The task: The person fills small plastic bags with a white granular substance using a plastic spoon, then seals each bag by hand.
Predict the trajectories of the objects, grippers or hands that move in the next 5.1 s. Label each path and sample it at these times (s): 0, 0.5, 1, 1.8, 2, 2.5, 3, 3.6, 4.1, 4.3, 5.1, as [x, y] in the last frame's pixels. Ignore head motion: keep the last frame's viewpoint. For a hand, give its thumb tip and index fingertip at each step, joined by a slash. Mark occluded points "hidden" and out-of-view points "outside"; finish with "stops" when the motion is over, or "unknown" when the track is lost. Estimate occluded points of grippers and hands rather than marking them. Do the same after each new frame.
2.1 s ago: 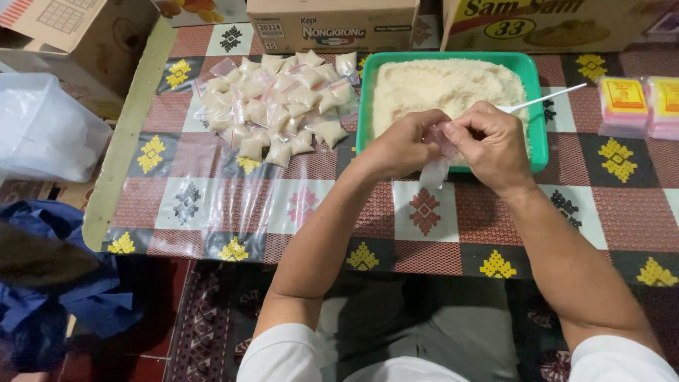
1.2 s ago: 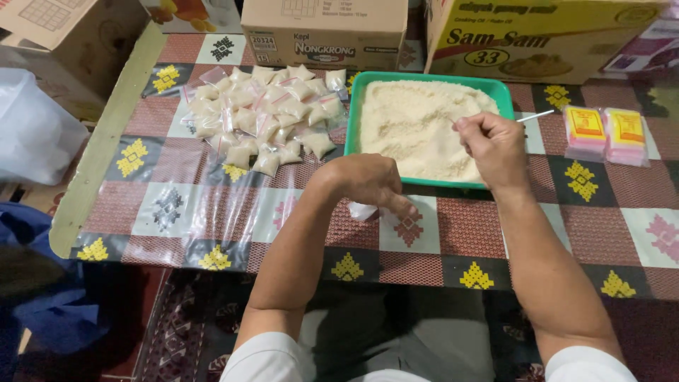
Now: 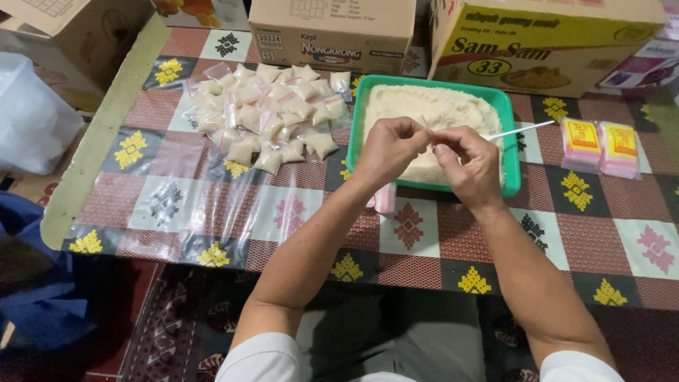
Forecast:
white plastic spoon: [505, 134] [505, 134] [505, 134] [505, 134] [505, 134] [505, 134] [505, 134] [502, 126] [499, 123] [500, 121] [427, 138]
small clear zip bag: [429, 140] [436, 144] [436, 138] [426, 146] [423, 153] [427, 150] [403, 122] [400, 124] [408, 139] [411, 140] [414, 144]
left hand: [429, 134]/[428, 142] [435, 150]/[435, 154] [428, 142]/[426, 147] [440, 161]/[433, 122] [443, 171]/[440, 142] [439, 169]/[439, 137] [424, 133]/[415, 112] [419, 138]/[410, 112] [429, 150]/[422, 123] [428, 151]/[423, 123] [425, 155]/[421, 126]
right hand: [438, 143]/[434, 135] [441, 141]/[435, 143] [443, 137]/[446, 125] [429, 157]/[431, 155] [434, 160]/[430, 161] [440, 156]/[435, 155] [573, 107]/[580, 106] [512, 118]/[507, 119] [518, 113]/[512, 116] [519, 110]/[511, 114] [445, 127]/[440, 128]

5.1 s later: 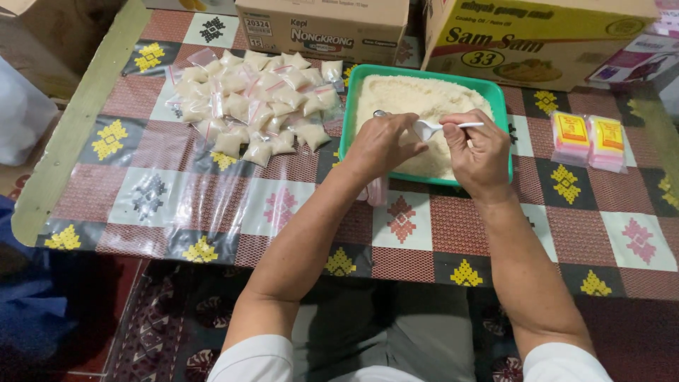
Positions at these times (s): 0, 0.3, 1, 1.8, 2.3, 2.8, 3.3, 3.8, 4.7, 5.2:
white plastic spoon: [440, 126] [501, 107] [483, 116] [450, 121] [483, 113] [489, 128] [500, 123] stops
small clear zip bag: [411, 136] [402, 129] [404, 131] [418, 133] [406, 133] [408, 119] [410, 115] [441, 120] [437, 129] [427, 124]
left hand: [422, 146]/[418, 117] [420, 137]/[411, 114] [421, 141]/[414, 114] [423, 146]/[418, 122] [419, 137]/[413, 115] [427, 128]/[416, 101] [428, 122]/[415, 98] [435, 125]/[423, 112] [443, 145]/[436, 116] [436, 134]/[422, 109]
right hand: [446, 118]/[440, 119] [528, 95]/[513, 101] [498, 105]/[490, 107] [459, 108]/[453, 116] [493, 100]/[480, 106] [482, 121]/[477, 120] [497, 107]/[495, 107] [449, 117]/[450, 117] [445, 122]/[443, 125] [435, 126]/[444, 121]

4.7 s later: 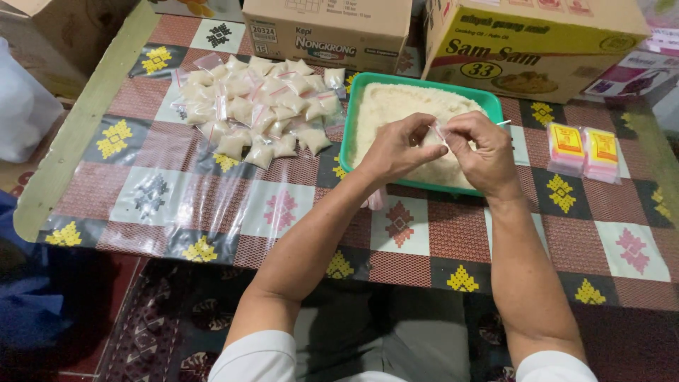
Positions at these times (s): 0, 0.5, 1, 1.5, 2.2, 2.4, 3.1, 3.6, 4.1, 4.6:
small clear zip bag: [436, 136] [426, 131] [442, 130] [438, 127] [462, 119] [445, 129] [437, 148] [435, 143] [436, 134] [441, 136]
left hand: [442, 151]/[436, 123] [435, 140]/[422, 117] [428, 120]/[432, 114] [429, 127]/[430, 126] [435, 145]/[434, 147] [444, 130]/[440, 121] [435, 132]/[438, 132] [423, 115]/[430, 134] [430, 126]/[432, 128] [445, 142]/[443, 139]
right hand: [444, 129]/[443, 132] [434, 133]/[443, 129] [461, 118]/[458, 118] [453, 132]/[457, 107] [483, 107]/[481, 110] [458, 118]/[460, 119] [442, 134]/[442, 132] [448, 125]/[447, 124] [448, 130]/[456, 105] [457, 120]/[456, 121]

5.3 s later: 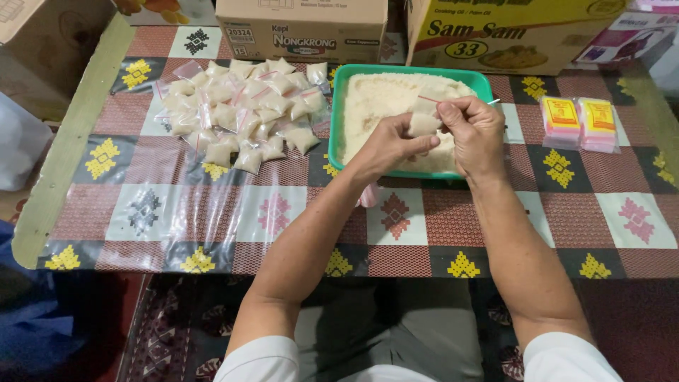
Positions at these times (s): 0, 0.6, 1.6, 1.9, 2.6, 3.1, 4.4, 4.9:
left hand: [437, 143]/[432, 134] [434, 134]/[432, 142] [424, 115]/[424, 99] [414, 109]/[419, 106] [393, 91]/[389, 112] [420, 102]/[423, 97] [364, 99]/[350, 105] [363, 141]/[362, 145]
right hand: [444, 103]/[444, 105] [452, 96]/[452, 99] [433, 106]/[435, 109] [449, 93]/[447, 109] [446, 96]/[444, 98] [440, 106]/[446, 112] [361, 179]/[365, 170] [366, 186]/[368, 180]

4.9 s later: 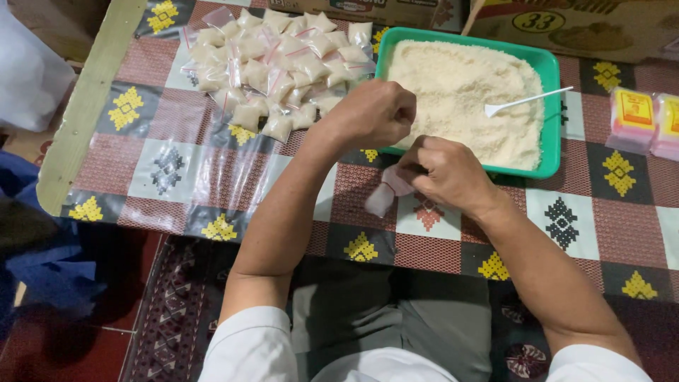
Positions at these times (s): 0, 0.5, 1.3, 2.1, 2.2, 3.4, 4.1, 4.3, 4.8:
bunch of empty zip bags: [390, 188] [429, 145] [432, 151] [392, 204] stops
small clear zip bag: hidden hidden [465, 140] [490, 107] [488, 104] [490, 72] [492, 78] [489, 89] [479, 93]
left hand: [406, 124]/[403, 128] [437, 133]/[453, 122] [442, 140]/[450, 140] [469, 129]/[466, 127] [484, 110]/[479, 89] [493, 65]/[493, 76] [483, 82]/[480, 94] [477, 89]/[471, 100] [470, 94]/[457, 106]
right hand: [401, 173]/[403, 166] [452, 121]/[452, 126] [472, 108]/[472, 122] [515, 86]/[515, 97] [512, 86]/[513, 97] [507, 73]/[498, 61] [497, 78]/[495, 70] [495, 82]/[492, 76] [486, 97]/[474, 98]

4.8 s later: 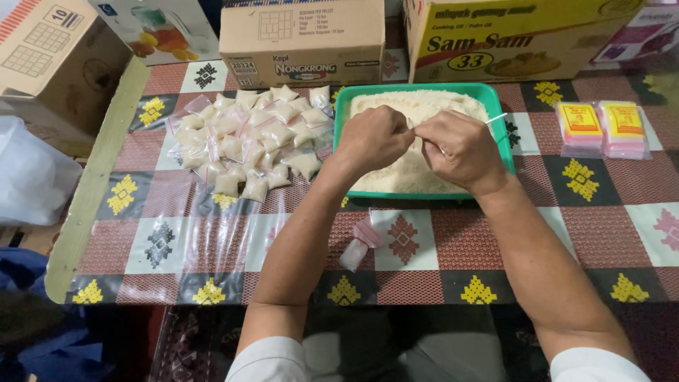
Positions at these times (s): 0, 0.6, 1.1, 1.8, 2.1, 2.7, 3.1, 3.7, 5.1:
white plastic spoon: [490, 121] [490, 121] [490, 121] [490, 121] [451, 123] [402, 122] [368, 131] [406, 118] [463, 108]
small clear zip bag: [415, 133] [406, 131] [412, 127] [390, 101] [387, 96] [370, 124] [373, 129] [369, 127] [392, 137]
left hand: [405, 135]/[399, 147] [418, 152]/[423, 113] [426, 141]/[423, 122] [409, 110]/[399, 109] [405, 110]/[397, 93] [385, 130]/[378, 111] [389, 135]/[379, 113] [385, 133]/[376, 114] [406, 147]/[397, 126]
right hand: [423, 135]/[412, 137] [412, 139]/[412, 141] [423, 133]/[417, 126] [517, 85]/[522, 122] [459, 110]/[459, 113] [454, 112]/[451, 109] [440, 114]/[437, 113] [474, 93]/[469, 100] [493, 92]/[488, 97]

